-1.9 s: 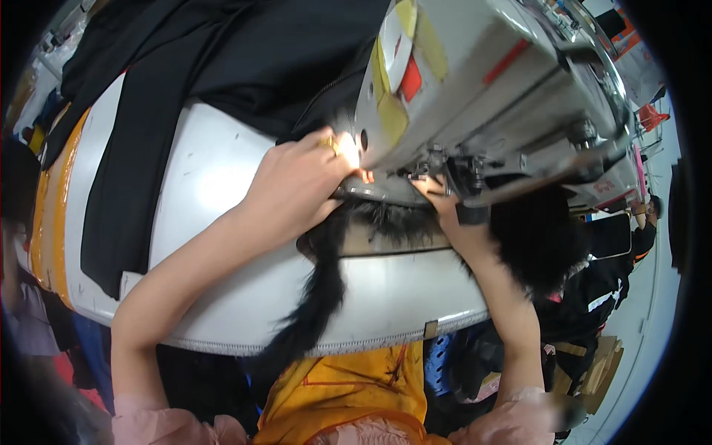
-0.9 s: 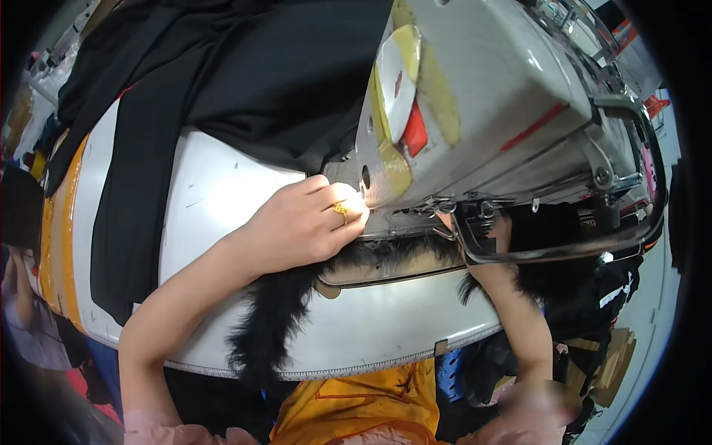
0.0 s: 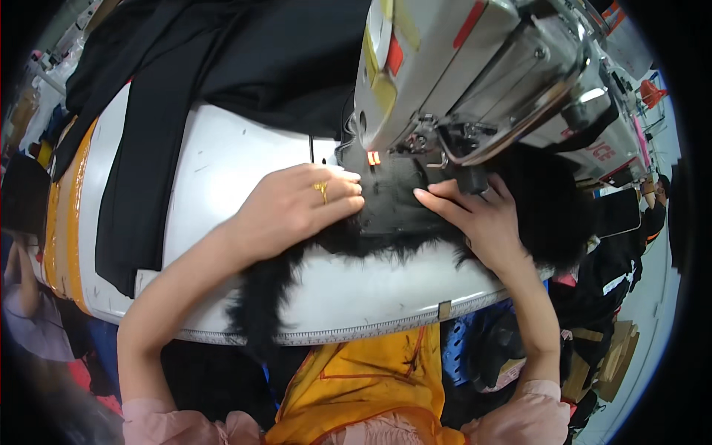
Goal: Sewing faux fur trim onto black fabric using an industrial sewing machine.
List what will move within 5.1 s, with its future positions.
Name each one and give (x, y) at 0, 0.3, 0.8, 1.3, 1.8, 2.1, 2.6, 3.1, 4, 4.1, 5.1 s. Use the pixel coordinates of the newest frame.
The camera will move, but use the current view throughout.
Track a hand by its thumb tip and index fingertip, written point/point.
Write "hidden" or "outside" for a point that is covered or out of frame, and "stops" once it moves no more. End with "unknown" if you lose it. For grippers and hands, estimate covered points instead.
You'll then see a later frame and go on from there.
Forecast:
black long-sleeved garment: (289, 67) (288, 75) (290, 63) (279, 58) (277, 51) (274, 48) (278, 45) (280, 51) (286, 61) (284, 62) (270, 80)
long black fur trim: (384, 245) (361, 235) (377, 226) (385, 222) (383, 204) (388, 219) (391, 212) (401, 213) (406, 240) (408, 237) (396, 219)
left hand: (339, 201)/(361, 191) (315, 195)/(339, 173) (344, 189)/(362, 178) (341, 179)/(362, 170) (346, 170)/(363, 158) (331, 192)/(343, 179) (324, 199)/(333, 186) (332, 218)/(345, 205) (340, 209)/(362, 196) (339, 204)/(361, 192) (328, 167)/(349, 159)
right hand: (454, 208)/(429, 190) (413, 214)/(379, 180) (435, 196)/(433, 194) (425, 180)/(432, 180) (406, 245)/(383, 241) (356, 229)/(342, 227) (355, 215)/(341, 202) (381, 228)/(370, 211) (389, 218)/(386, 197) (389, 216)/(386, 195) (381, 202)/(381, 183)

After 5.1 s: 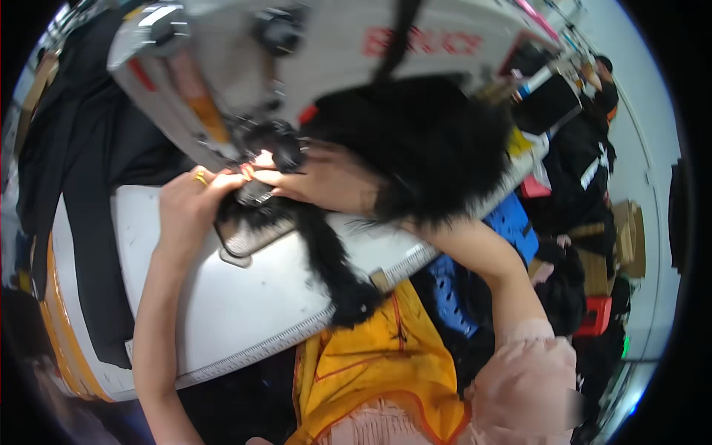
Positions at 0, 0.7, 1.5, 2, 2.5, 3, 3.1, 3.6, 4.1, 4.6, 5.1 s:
black long-sleeved garment: (145, 150) (140, 149) (144, 144) (148, 132) (145, 138) (150, 137) (155, 134) (140, 132) (141, 136) (140, 121) (79, 153)
long black fur trim: (300, 214) (278, 217) (273, 202) (211, 174) (216, 169) (222, 165) (225, 174) (270, 212) (255, 221) (147, 190) (24, 273)
green and blue thread snips: hidden hidden hidden (243, 213) (265, 191) (249, 198) hidden hidden hidden hidden (483, 167)
left hand: (224, 195)/(236, 181) (233, 209)/(186, 161) (187, 203)/(181, 173) (187, 204)/(200, 210) (199, 209)/(212, 209) (210, 231)/(218, 226) (203, 240)/(208, 235) (228, 252)/(226, 239) (218, 204)/(240, 182) (56, 128)/(61, 109) unknown
right hand: (277, 206)/(269, 189) (493, 165)/(480, 141) (503, 224)/(502, 221) (245, 237)/(210, 228) (231, 182)/(241, 221) (215, 192)/(235, 217) (225, 201)/(245, 222) (495, 178)/(496, 161) (364, 238)/(340, 225) (383, 121)/(370, 111) (310, 44)/(305, 41)

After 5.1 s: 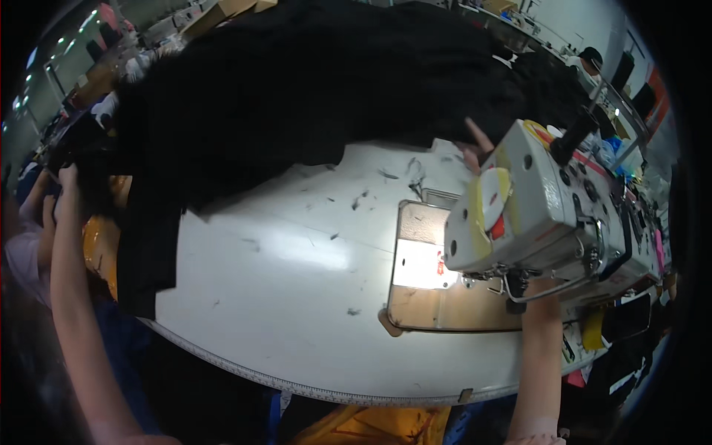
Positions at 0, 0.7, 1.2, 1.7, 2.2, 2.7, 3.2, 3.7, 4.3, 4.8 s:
black long-sleeved garment: (278, 106) (255, 115) (203, 149) (242, 179) (220, 284) (216, 307) (151, 244) (204, 234) (242, 178) (217, 209)
long black fur trim: (122, 128) (169, 116) (111, 142) (150, 276) (157, 316) (152, 295) (50, 207) (96, 183) hidden hidden
left hand: (74, 157)/(68, 145) (187, 54)/(202, 54) (93, 109)/(98, 119) (156, 230)/(175, 208) (209, 198)/(218, 161) (158, 319)/(174, 272) (40, 226)/(49, 170) (71, 181)/(105, 149) outside (179, 191)/(191, 175)
right hand: (506, 170)/(503, 164) (382, 324)/(364, 284) (416, 406)/(393, 407) (341, 272)/(370, 185) (323, 266)/(316, 246) (309, 272)/(329, 245) (420, 341)/(398, 326) (427, 256)/(406, 259) (367, 259)/(353, 239) (349, 288)/(318, 251)

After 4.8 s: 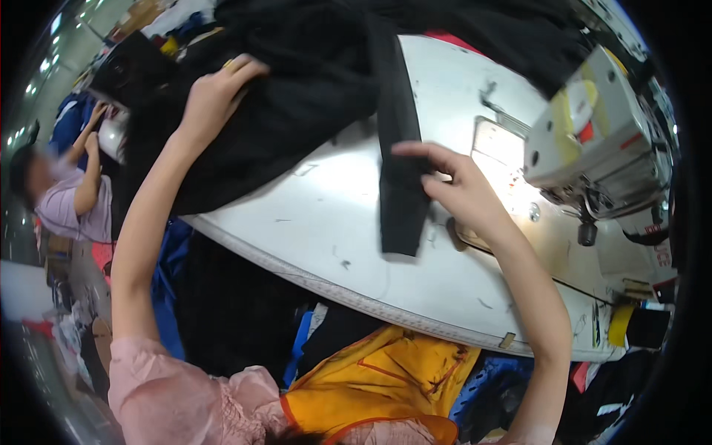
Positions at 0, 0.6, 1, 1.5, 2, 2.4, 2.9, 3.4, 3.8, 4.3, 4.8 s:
black long-sleeved garment: (278, 111) (270, 59) (319, 45) (321, 69) (369, 53) (354, 63) (339, 66) (339, 66) (339, 66) (294, 52) (298, 54)
wispy black fur scrap: hidden hidden hidden (538, 277) (564, 262) (564, 260) (476, 313) (457, 375) hidden hidden hidden
left hand: (242, 82)/(258, 65) outside (388, 202)/(436, 195) (443, 350)/(485, 356) (333, 201)/(371, 189) (305, 189)/(343, 171) (404, 297)/(452, 290) (391, 362)/(416, 355) (376, 284)/(405, 282) (395, 280)/(412, 249) (437, 198)/(466, 159)
right hand: (419, 192)/(392, 148) (402, 208)/(386, 197) (476, 267)/(467, 230) (568, 306)/(570, 271) (566, 204)/(576, 177) (582, 203)/(584, 189) (498, 349)/(491, 335) (458, 407)/(461, 403) (459, 410)/(468, 400) (558, 188)/(561, 175) (539, 174)/(523, 159)

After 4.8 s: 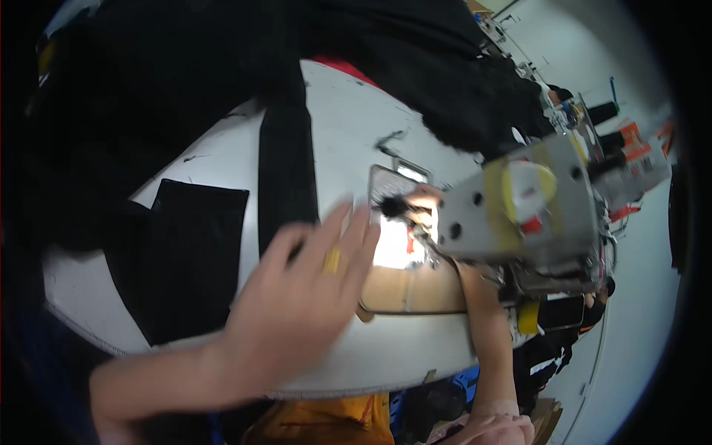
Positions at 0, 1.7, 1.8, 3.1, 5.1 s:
black long-sleeved garment: (156, 95) (156, 95) (156, 95) (156, 95) (125, 125)
short black fur cuff strip: (395, 207) (394, 261) (393, 262) (380, 241) (329, 273)
left hand: (337, 275)/(370, 231) (384, 274)/(383, 254) (384, 275)/(382, 255) (386, 243)/(383, 230) (289, 283)/(288, 283)
right hand: (434, 216)/(413, 199) (398, 269)/(398, 257) (399, 269)/(397, 258) (392, 252)/(407, 255) (346, 324)/(330, 313)

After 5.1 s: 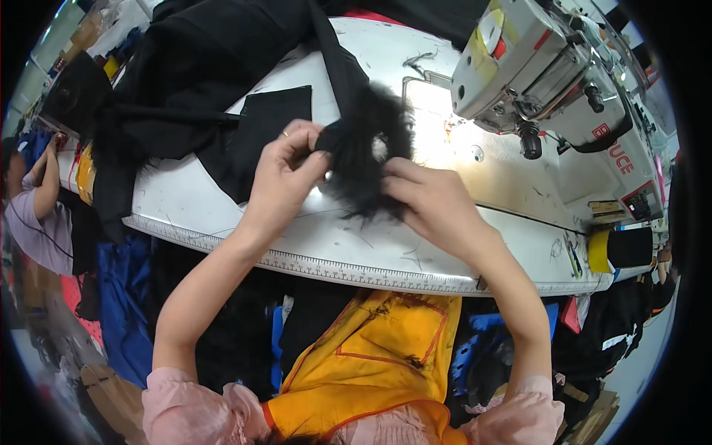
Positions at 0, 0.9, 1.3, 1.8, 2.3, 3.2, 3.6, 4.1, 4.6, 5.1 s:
black long-sleeved garment: (206, 78) (245, 64) (215, 84) (209, 81) (208, 93) (225, 79) (219, 81) (221, 66) (219, 78) (245, 61)
short black fur cuff strip: (367, 150) (446, 306) (537, 267) (357, 173) (456, 185) (400, 182) (405, 199) (374, 141) (443, 76) (433, 127)
left hand: (332, 154)/(332, 155) (385, 298)/(385, 294) (368, 175)/(367, 161) (329, 172)/(337, 145) (347, 240)/(309, 197) (415, 249)/(438, 208) (389, 248)/(389, 227) (350, 176)/(362, 166) (423, 112)/(431, 109) (413, 140)/(427, 132)
right hand: (392, 208)/(375, 195) (466, 359)/(464, 359) (570, 287)/(560, 278) (396, 234)/(388, 221) (462, 224)/(468, 216) (433, 249)/(424, 238) (420, 245)/(416, 232) (449, 208)/(432, 186) (491, 152)/(487, 135) (481, 161)/(473, 140)

